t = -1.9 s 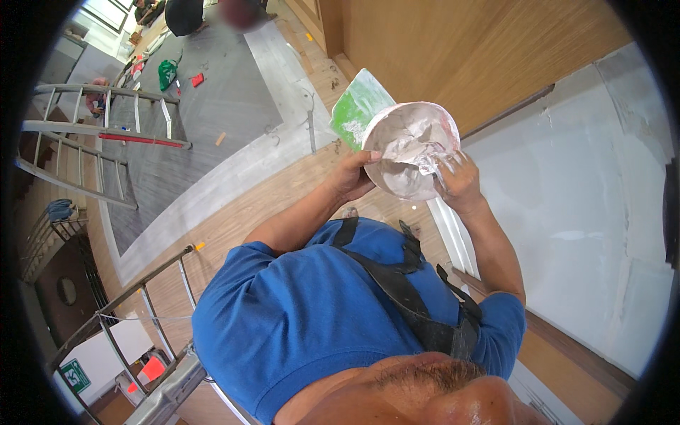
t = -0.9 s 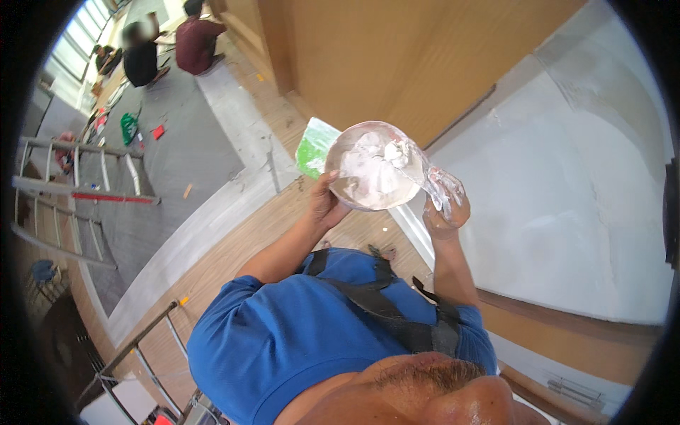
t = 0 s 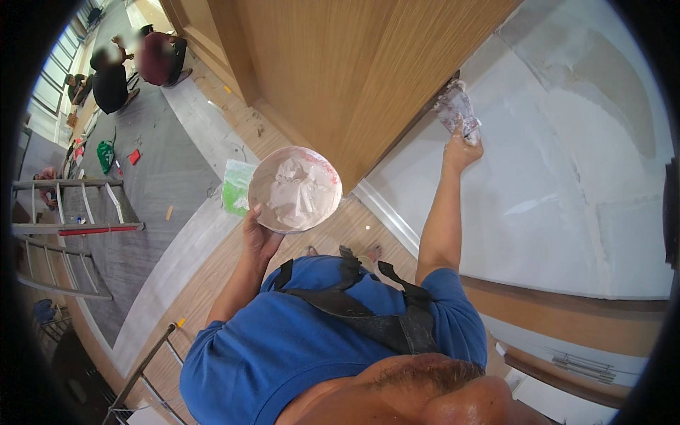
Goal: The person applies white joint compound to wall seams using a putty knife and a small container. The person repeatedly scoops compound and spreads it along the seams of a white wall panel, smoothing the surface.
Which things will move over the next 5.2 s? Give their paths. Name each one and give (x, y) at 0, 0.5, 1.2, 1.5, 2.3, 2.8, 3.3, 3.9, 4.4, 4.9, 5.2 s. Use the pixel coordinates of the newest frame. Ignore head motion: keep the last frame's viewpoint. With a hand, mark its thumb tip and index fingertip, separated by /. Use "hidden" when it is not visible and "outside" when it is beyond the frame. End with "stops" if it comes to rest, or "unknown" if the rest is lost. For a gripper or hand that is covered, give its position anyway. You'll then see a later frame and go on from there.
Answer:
compound-covered putty knife: (456, 110) (453, 107) (459, 128) (465, 96) (463, 102) (468, 127) (452, 109) (468, 91) (501, 102) (450, 117) (444, 113)
right hand: (459, 119)/(461, 120) (456, 116)/(460, 118) (460, 142)/(463, 132) (472, 115)/(473, 111) (469, 108)/(470, 110) (471, 132)/(473, 134) (460, 121)/(461, 120) (471, 105)/(475, 106) (493, 108)/(497, 113) (452, 121)/(454, 122) (446, 119)/(448, 120)

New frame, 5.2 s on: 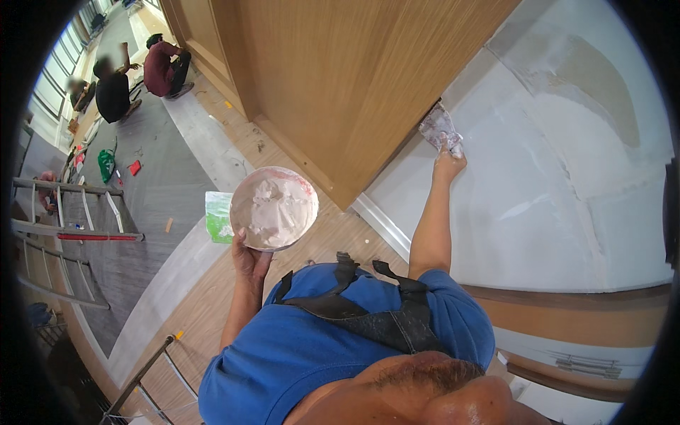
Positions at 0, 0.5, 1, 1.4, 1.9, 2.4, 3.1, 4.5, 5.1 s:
compound-covered putty knife: (441, 130) (441, 128) (452, 167) (432, 141) (497, 126) (460, 134) (459, 141) (442, 162) (431, 140)
right hand: (443, 135)/(446, 137) (442, 139)/(443, 143) (449, 177)/(453, 173) (437, 154)/(438, 148) (487, 147)/(492, 142) (463, 155)/(464, 139) (464, 147)/(466, 148) (441, 166)/(443, 168) (434, 150)/(435, 145)

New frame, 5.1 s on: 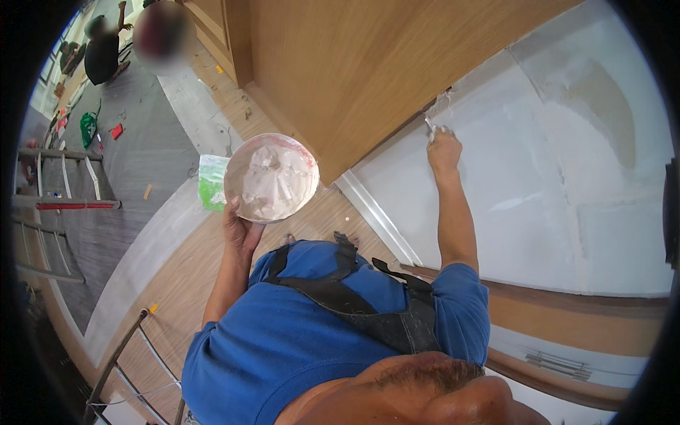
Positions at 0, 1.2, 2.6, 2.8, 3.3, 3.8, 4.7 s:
round tub of joint compound: (271, 177) (270, 179) (286, 186) (297, 186) (286, 187) (283, 186) (280, 186)
compound-covered putty knife: (433, 127) (489, 100) (343, 210) (362, 230) (435, 209) (437, 202) (473, 193)
green plastic scraper: (214, 182) (212, 184) (218, 179) (231, 166) (233, 157) (230, 162) (229, 162)
left hand: (237, 199)/(248, 178) (236, 199)/(247, 179) (234, 211)/(257, 175) (238, 202)/(270, 167) (233, 194)/(262, 166) stops
right hand: (435, 138)/(437, 134) (489, 114)/(493, 112) (352, 201)/(352, 192) (371, 221)/(372, 212) (437, 223)/(443, 217) (437, 214)/(442, 206) (474, 206)/(480, 198)

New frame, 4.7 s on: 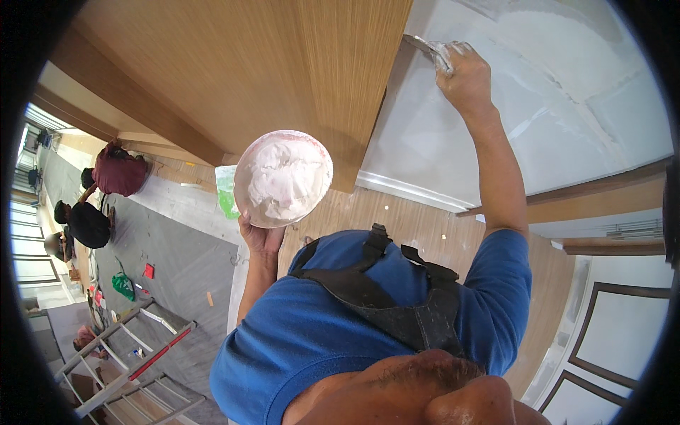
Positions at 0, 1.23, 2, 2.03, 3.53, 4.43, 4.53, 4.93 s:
round tub of joint compound: (283, 178) (284, 180) (284, 178) (282, 178) (271, 174) stops
compound-covered putty knife: (429, 51) (456, 109) (363, 193) (363, 194) (387, 68) (388, 56) (389, 54) (389, 50)
green plastic scraper: (227, 191) (222, 186) (219, 186) (215, 185) (211, 193) (214, 197) stops
left hand: (248, 213)/(255, 180) (240, 210)/(260, 180) stops
right hand: (441, 60)/(438, 49) (466, 125)/(467, 119) (368, 181)/(368, 178) (368, 182)/(368, 179) (399, 81)/(399, 70) (400, 71)/(396, 57) (403, 66)/(396, 51) (401, 61)/(396, 47)

